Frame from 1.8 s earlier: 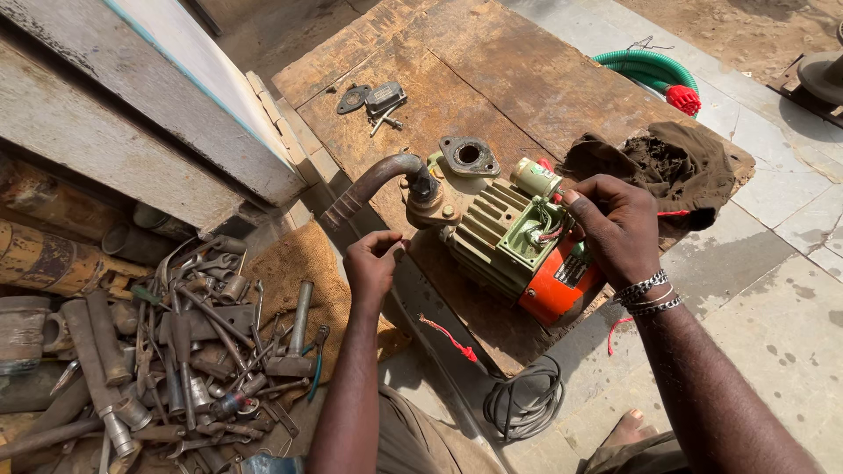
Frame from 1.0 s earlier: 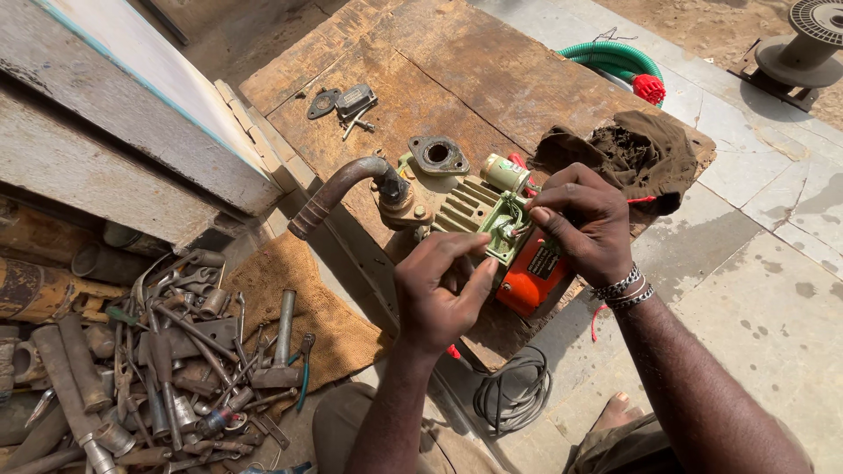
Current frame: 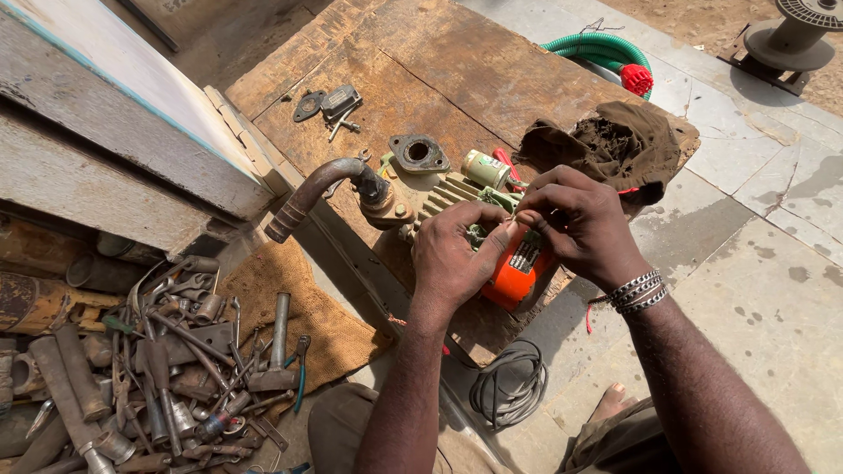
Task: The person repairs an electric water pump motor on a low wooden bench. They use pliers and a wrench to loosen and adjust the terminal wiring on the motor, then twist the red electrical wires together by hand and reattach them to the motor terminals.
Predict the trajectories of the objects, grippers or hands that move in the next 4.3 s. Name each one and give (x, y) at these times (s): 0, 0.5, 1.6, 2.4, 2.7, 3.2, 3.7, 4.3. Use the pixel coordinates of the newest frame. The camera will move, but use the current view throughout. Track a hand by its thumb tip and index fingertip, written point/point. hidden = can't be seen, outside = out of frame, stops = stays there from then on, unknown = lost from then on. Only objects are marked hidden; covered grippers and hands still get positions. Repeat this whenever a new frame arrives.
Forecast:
left hand: (511, 228)/(502, 216) (499, 225)/(498, 212) (517, 226)/(514, 206) (450, 238)/(445, 234) (504, 243)/(493, 219) (491, 229)/(495, 220) (494, 229)/(495, 221) (489, 220)/(486, 217)
right hand: (522, 218)/(525, 205) (510, 231)/(501, 204) (529, 216)/(532, 212) (530, 214)/(533, 209) (526, 220)/(530, 215) (523, 220)/(526, 215) (515, 228)/(509, 214) (510, 219)/(503, 188)

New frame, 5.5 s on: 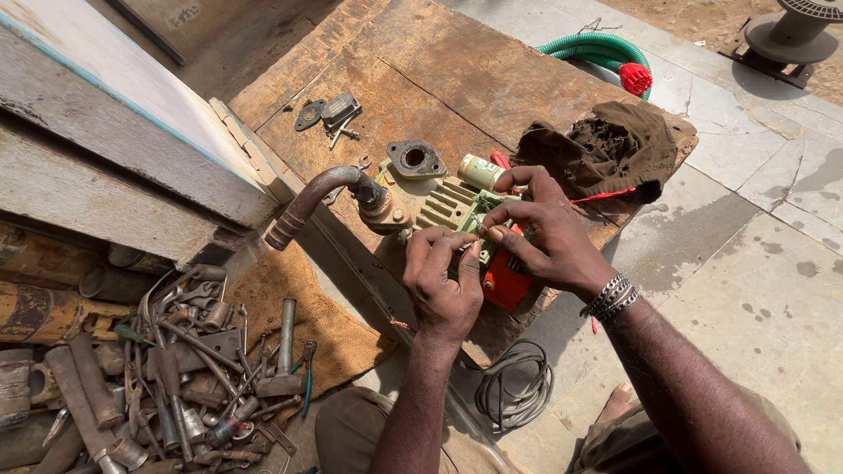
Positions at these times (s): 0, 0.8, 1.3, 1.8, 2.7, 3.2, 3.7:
left hand: (476, 245)/(470, 238) (466, 221)/(461, 215) (435, 195)/(430, 193) (488, 257)/(470, 202) (491, 261)/(467, 203) (494, 260)/(462, 204) (493, 259)/(463, 209)
right hand: (491, 236)/(491, 227) (504, 230)/(508, 221) (518, 248)/(513, 244) (491, 245)/(498, 227) (497, 232)/(497, 218) (497, 233)/(502, 219) (580, 168)/(561, 188)

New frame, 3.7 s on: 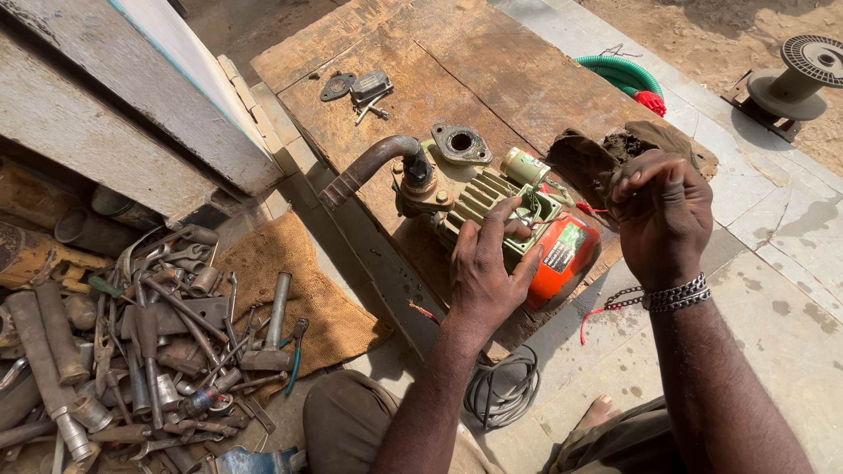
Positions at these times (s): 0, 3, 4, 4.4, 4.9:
teal-handled cutting pliers: (295, 348) hidden (521, 307) (635, 189) (584, 169)
metal-handled hammer: (275, 324) (252, 337) (303, 340) stops
thin motor terminal wires: (532, 215) hidden (568, 214) (574, 209) (548, 201)
left hand: (536, 252)/(517, 198) (258, 361)/(265, 354) (541, 303)/(545, 275) (567, 224)/(566, 200) (542, 212)/(549, 184)

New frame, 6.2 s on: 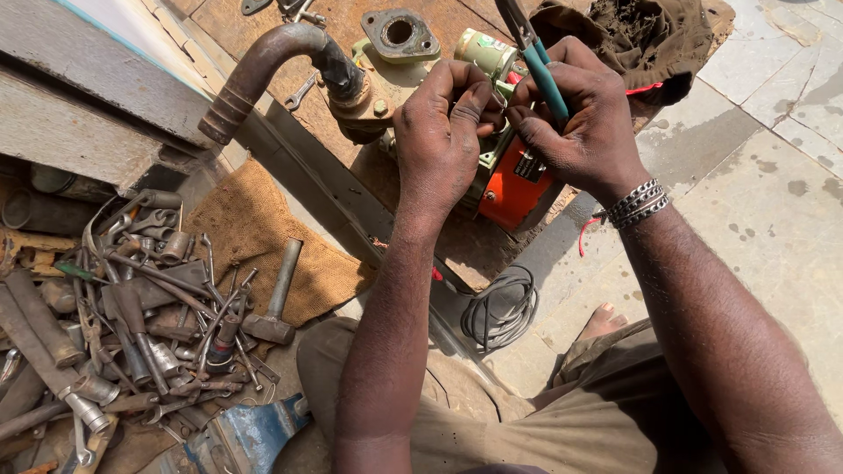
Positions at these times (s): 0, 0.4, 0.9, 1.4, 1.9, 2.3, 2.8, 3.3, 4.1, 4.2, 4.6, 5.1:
teal-handled cutting pliers: (532, 53) (574, 47) (520, 81) (507, 87) (494, 110) (631, 12) (553, 117) (544, 119) stops
thin motor terminal wires: (501, 103) (491, 100) (496, 112) (510, 125) (492, 142) (503, 116) (500, 117) (496, 117) (493, 116) (493, 115) (496, 114) (500, 118)
left hand: (481, 84)/(486, 85) (478, 83)/(481, 85) (487, 103)/(485, 105) (502, 116)/(500, 105) (487, 152)/(488, 150) (488, 135)/(500, 133) (489, 136)/(498, 123) stops
right hand: (515, 114)/(523, 103) (521, 112)/(527, 83) (508, 127)/(514, 99) (505, 139)/(512, 104) (506, 151)/(505, 125) (581, 84)/(568, 83) (619, 142)/(580, 89) (610, 157)/(565, 108) (592, 125)/(595, 128) (592, 132)/(590, 131) (611, 132)/(575, 108) (629, 161)/(554, 102)

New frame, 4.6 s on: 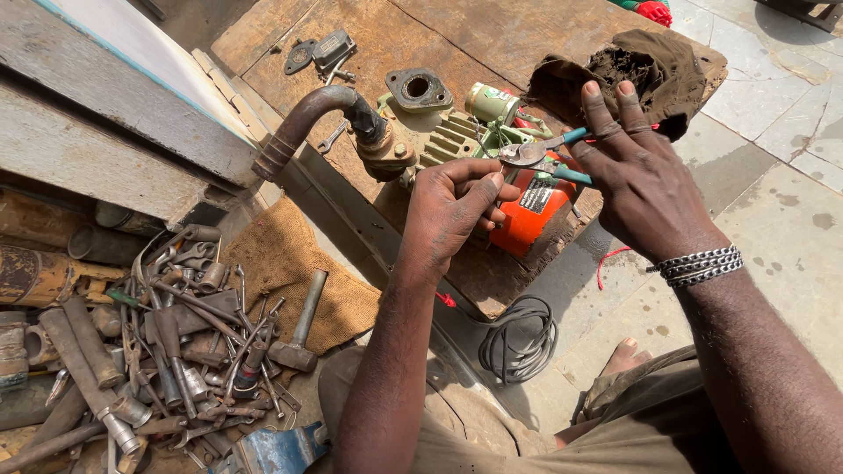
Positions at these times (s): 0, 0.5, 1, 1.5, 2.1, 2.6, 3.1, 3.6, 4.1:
teal-handled cutting pliers: (548, 155) (547, 161) (541, 161) (546, 157) (563, 151) (545, 157) (528, 154) (524, 158) (523, 159)
left hand: (496, 175)/(502, 165) (496, 178)/(504, 163) (496, 180)/(501, 170) (509, 160)/(514, 138) (495, 187)/(508, 165) (492, 154)/(497, 157) (485, 153)/(482, 150) (479, 157)/(474, 159) (476, 156)/(474, 155)
right hand: (608, 168)/(574, 148) (627, 193)/(554, 143) (618, 185)/(559, 141) (612, 172)/(561, 137) (643, 188)/(578, 135) (629, 183)/(563, 142) (601, 178)/(555, 141) (578, 172)/(567, 133) (563, 185)/(555, 151)

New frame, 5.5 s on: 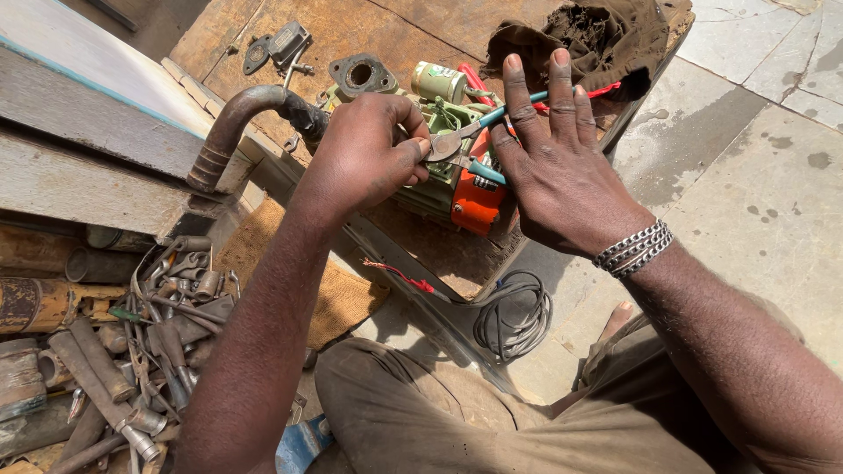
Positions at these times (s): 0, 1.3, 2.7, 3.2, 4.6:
teal-handled cutting pliers: (469, 142) (463, 140) (478, 133) (477, 135) (609, 38)
thin motor terminal wires: (432, 137) (424, 132) (433, 140) (430, 141) (444, 124)
left hand: (425, 141)/(422, 144) (413, 116)/(415, 122) (431, 154)/(408, 101) (431, 151)/(393, 93) (438, 134)/(433, 121)
right hand: (516, 161)/(494, 129) (523, 159)/(510, 134) (549, 150)/(485, 109) (516, 142)/(522, 138) (552, 108)/(547, 64)

